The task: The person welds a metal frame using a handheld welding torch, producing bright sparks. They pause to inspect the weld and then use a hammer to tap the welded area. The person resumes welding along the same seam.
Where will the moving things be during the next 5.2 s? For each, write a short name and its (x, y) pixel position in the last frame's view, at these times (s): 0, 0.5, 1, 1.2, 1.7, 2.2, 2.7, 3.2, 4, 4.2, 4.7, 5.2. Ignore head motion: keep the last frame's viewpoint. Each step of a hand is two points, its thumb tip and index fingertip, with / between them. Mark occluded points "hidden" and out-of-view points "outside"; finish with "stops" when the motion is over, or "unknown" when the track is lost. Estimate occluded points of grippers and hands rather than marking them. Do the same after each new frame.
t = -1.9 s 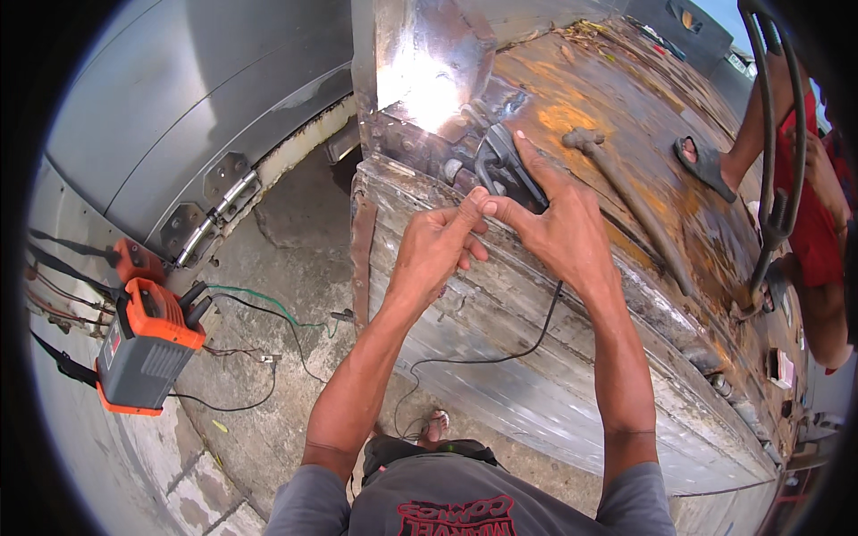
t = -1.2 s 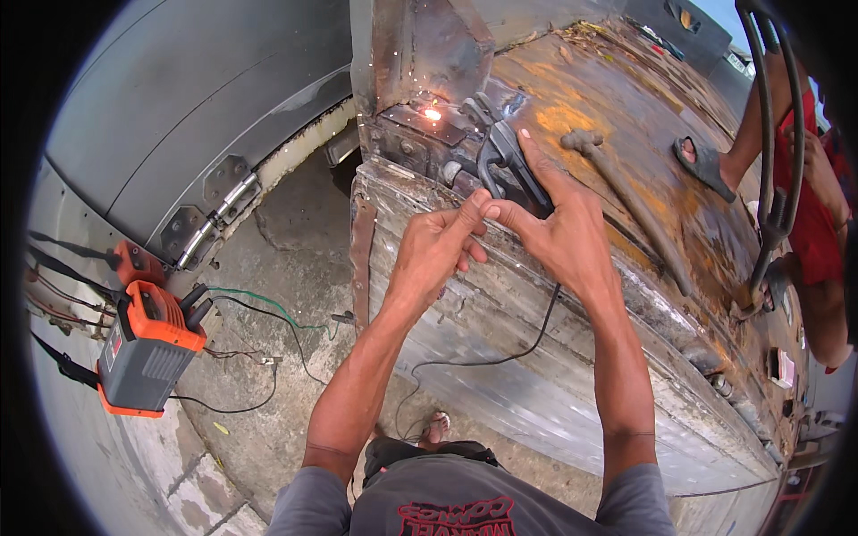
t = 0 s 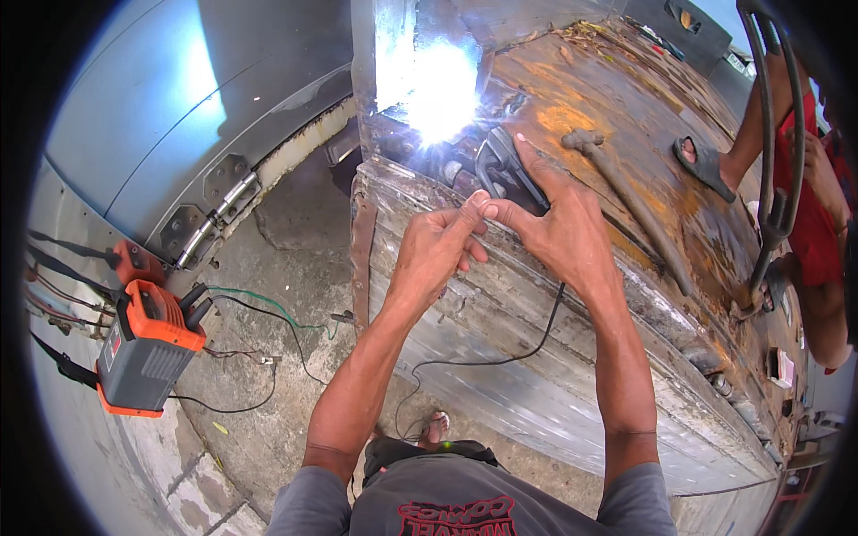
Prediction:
black welding electrode holder: (507, 162) (508, 161) (507, 160) (515, 159) (507, 162) (507, 162) (548, 165) (576, 233) (368, 309) (337, 316) (301, 333) (326, 339)
long-handled hammer: (629, 198) (629, 198) (629, 198) (629, 198) (629, 198) (629, 198) (629, 198) (629, 198) (618, 179) (563, 169) (511, 164) (519, 169)
left hand: (482, 194)/(480, 238) (481, 194)/(480, 237) (482, 193)/(481, 236) (484, 192)/(482, 233) (482, 194)/(483, 233) (484, 195)/(480, 235) (507, 227)/(510, 251) (575, 308)/(552, 294) (388, 339)/(399, 311) (352, 346)/(371, 314) (309, 370)/(334, 335) (336, 383)/(358, 338)
right hand: (485, 208)/(523, 143) (485, 208)/(524, 146) (487, 208)/(525, 141) (492, 207)/(531, 135) (486, 206)/(523, 143) (488, 206)/(526, 145) (512, 225)/(566, 152) (589, 303)/(597, 228) (633, 216)/(643, 189) (569, 202)/(580, 162) (506, 170)/(518, 138) (525, 171)/(531, 138)

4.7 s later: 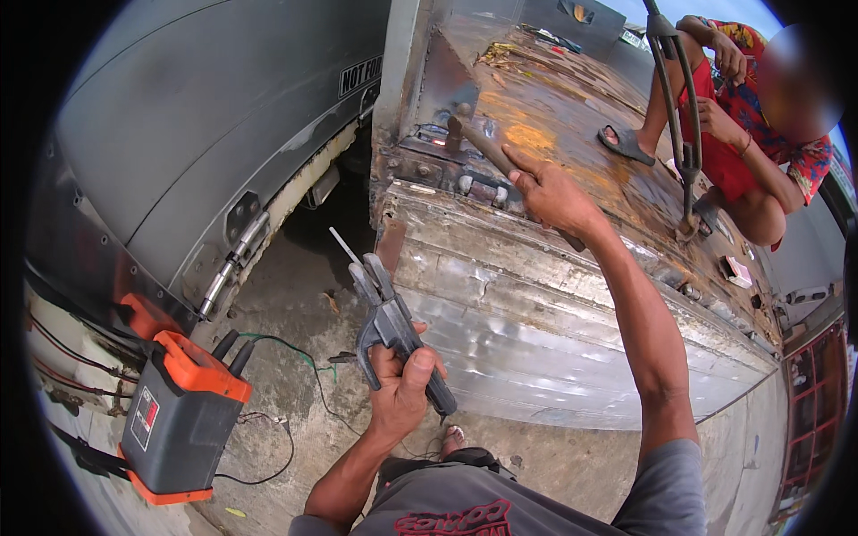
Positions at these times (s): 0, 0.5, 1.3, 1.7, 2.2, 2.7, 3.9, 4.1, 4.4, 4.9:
black welding electrode holder: (394, 328) (420, 326) (542, 183) (514, 168) (504, 170) stops
long-handled hammer: (511, 172) (515, 175) (578, 176) stops
left hand: (422, 352)/(419, 325) (449, 353)/(440, 322) (572, 195)/(550, 212) (517, 193)/(502, 243) (500, 192)/(488, 226) stops
right hand: (512, 175)/(508, 153) (522, 175)/(515, 152) (561, 212)/(546, 174) (538, 188)/(528, 163) (527, 185)/(518, 160) stops

